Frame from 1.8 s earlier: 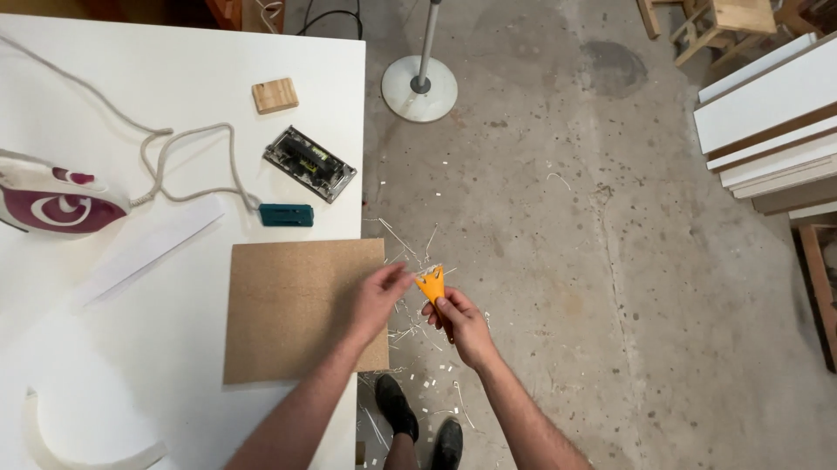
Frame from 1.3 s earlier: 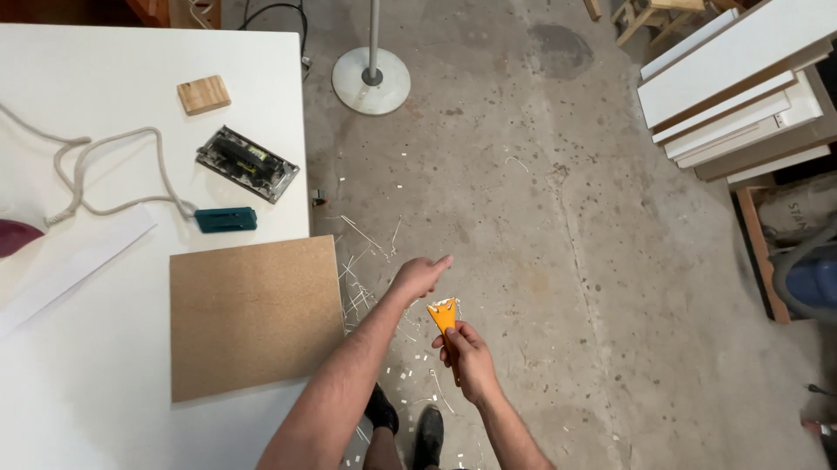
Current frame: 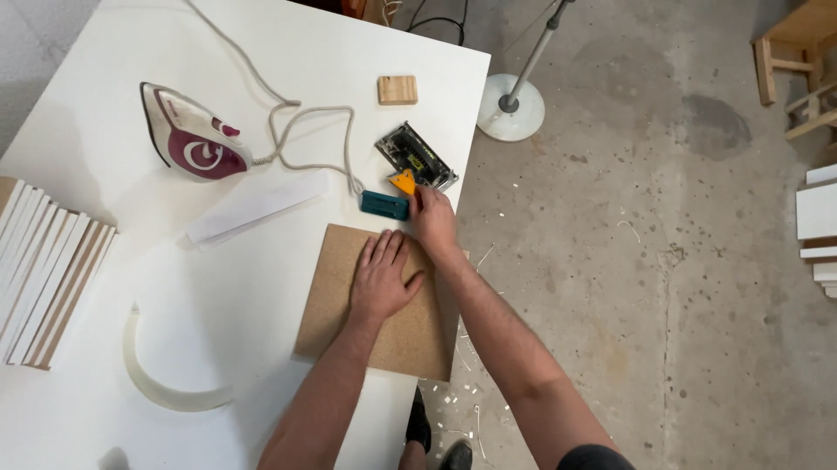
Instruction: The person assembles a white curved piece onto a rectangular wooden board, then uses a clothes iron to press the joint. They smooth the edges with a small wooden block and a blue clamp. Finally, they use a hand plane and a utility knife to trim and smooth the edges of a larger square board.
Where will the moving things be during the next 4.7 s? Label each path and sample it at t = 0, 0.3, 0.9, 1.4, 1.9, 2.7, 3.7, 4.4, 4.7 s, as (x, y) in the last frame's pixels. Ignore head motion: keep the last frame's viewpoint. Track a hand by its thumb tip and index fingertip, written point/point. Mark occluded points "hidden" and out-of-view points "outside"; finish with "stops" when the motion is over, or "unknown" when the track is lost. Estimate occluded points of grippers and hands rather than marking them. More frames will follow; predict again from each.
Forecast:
orange scraper: (408, 188) (392, 193) stops
black hand sander: (416, 157) (409, 156) (466, 378) (466, 297) (453, 332) (455, 294) (457, 351) (458, 292) (459, 262)
right hand: (412, 195)/(417, 188) (411, 161)/(425, 135) (479, 373)/(480, 364) (473, 287)/(476, 289) (457, 326)/(465, 328) (464, 286)/(468, 290) (462, 335)/(463, 341) (463, 290)/(470, 297) (464, 247)/(474, 257)

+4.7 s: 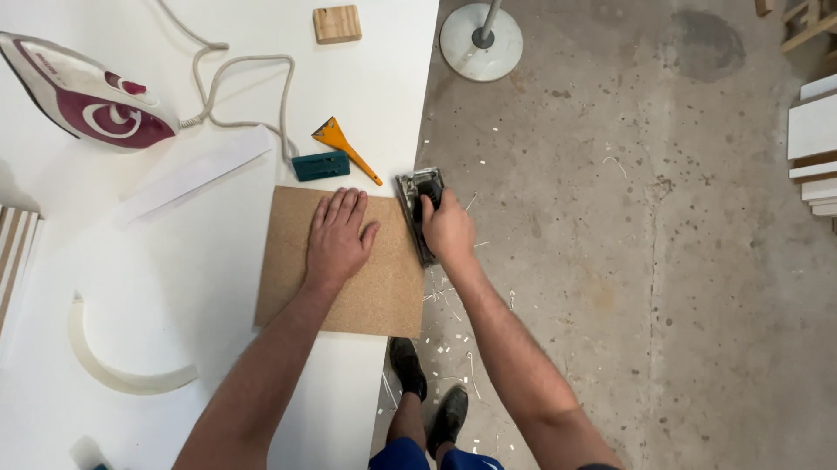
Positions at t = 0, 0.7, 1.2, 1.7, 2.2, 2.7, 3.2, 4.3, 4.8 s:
black hand sander: (422, 214) (416, 307) (434, 261) (434, 215) (418, 227) (412, 98) (400, 102) stops
square brown board: (343, 261) (343, 261) (343, 261) (343, 261) (343, 261) (343, 261) (343, 261) (379, 269) (349, 279)
left hand: (380, 223)/(365, 195) (375, 218)/(364, 190) (377, 223)/(365, 195) (376, 220)/(364, 194) (372, 219)/(361, 193) (375, 220)/(364, 192) (370, 219)/(357, 193) (270, 307)/(276, 257) (284, 294)/(268, 284)
right hand: (425, 196)/(438, 207) (421, 305)/(433, 303) (441, 245)/(443, 251) (438, 199)/(445, 204) (416, 218)/(430, 226) (409, 80)/(426, 81) (442, 192)/(444, 197) (504, 268)/(490, 264) (412, 274)/(411, 269)

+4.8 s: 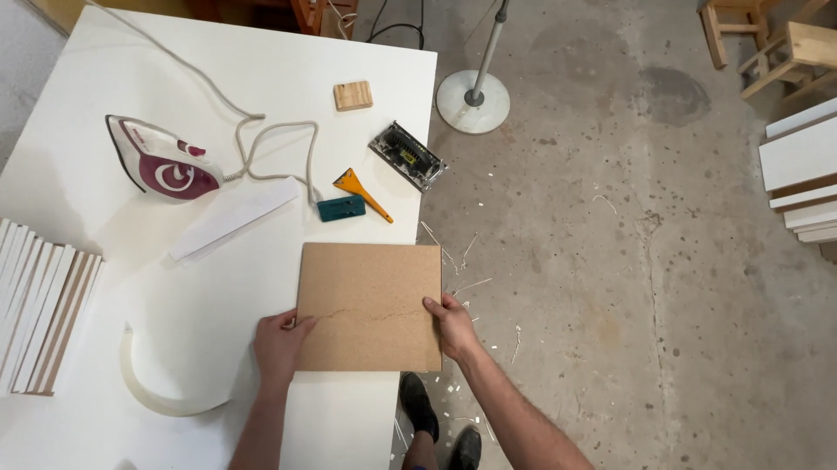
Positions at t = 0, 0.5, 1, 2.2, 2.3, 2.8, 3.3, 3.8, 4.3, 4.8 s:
teal edge trimmer: (341, 208) (341, 208) (340, 201) (435, 366) (435, 361) (441, 239) (504, 276) (435, 367) (437, 298) (485, 226)
left hand: (313, 319)/(298, 311) (414, 287)/(393, 253) stops
right hand: (425, 300)/(424, 296) (435, 273)/(448, 275) (341, 209)/(334, 191) (436, 356)/(437, 341) (436, 349)/(436, 335) (439, 229)/(446, 219) (506, 265)/(510, 263) (435, 356)/(435, 342) (431, 290)/(435, 279) (484, 210)/(495, 208)

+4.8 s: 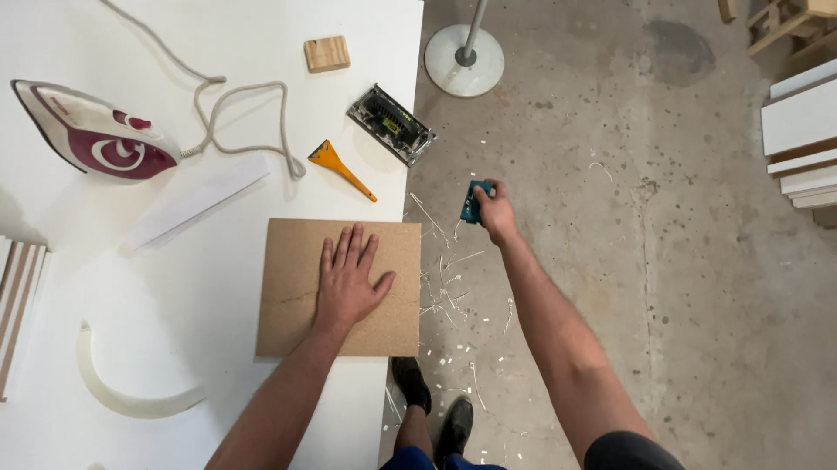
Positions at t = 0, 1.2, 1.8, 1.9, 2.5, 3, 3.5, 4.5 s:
black hand sander: (391, 124) (391, 124) (391, 124) (391, 124) (400, 116) (431, 365) (425, 296) (422, 323)
teal edge trimmer: (476, 202) (433, 198) (420, 188) (391, 174) (362, 162) stops
right hand: (475, 185)/(486, 182) (429, 188)/(437, 180) (417, 197)/(424, 180) (391, 178)/(396, 165) (402, 114)/(412, 99) (442, 353)/(441, 351) (434, 281)/(436, 281) (422, 311)/(431, 315)

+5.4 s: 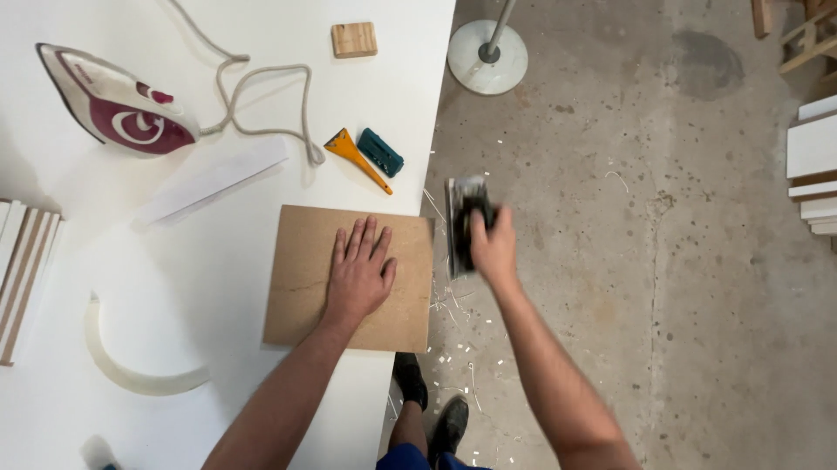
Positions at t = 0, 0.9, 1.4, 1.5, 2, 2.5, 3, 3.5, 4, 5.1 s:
orange scraper: (354, 155) (373, 183) (415, 396) (413, 394) (407, 392) (410, 381) (421, 348) (430, 325) (431, 277) (448, 240)
black hand sander: (468, 226) (408, 116) stops
right hand: (478, 210)/(485, 212) (374, 196)/(386, 185) (416, 393)/(405, 407) (416, 390)/(405, 403) (409, 392)/(399, 395) (412, 377)/(403, 384) (422, 341)/(417, 353) (430, 320)/(420, 328) (432, 270)/(422, 277) (449, 235)/(441, 239)

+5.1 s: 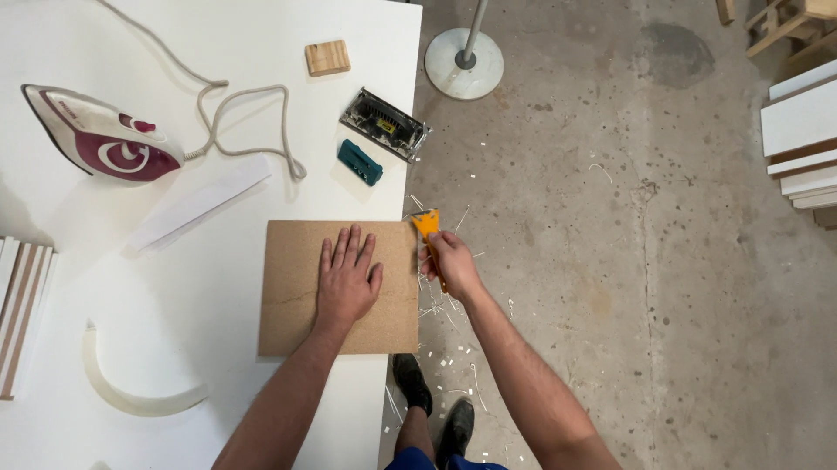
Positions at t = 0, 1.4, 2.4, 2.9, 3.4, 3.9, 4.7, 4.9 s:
orange scraper: (430, 240) (470, 260) (426, 230) (415, 193) (317, 176) stops
teal edge trimmer: (360, 162) (360, 162) (360, 162) (360, 162) (355, 158) (448, 233) (540, 319) (544, 322)
left hand: (382, 266)/(374, 237) (388, 261)/(358, 228) (354, 253)/(351, 231) (358, 253)/(353, 231) (357, 253)/(353, 231) (411, 260)/(399, 234) (534, 330)/(553, 290) (538, 321)/(548, 292)
right hand: (431, 235)/(424, 240) (444, 265)/(450, 262) (415, 215)/(406, 214) (406, 184)/(407, 175) (347, 162)/(356, 142) (451, 239)/(460, 233) (543, 327)/(552, 321) (547, 328)/(557, 324)

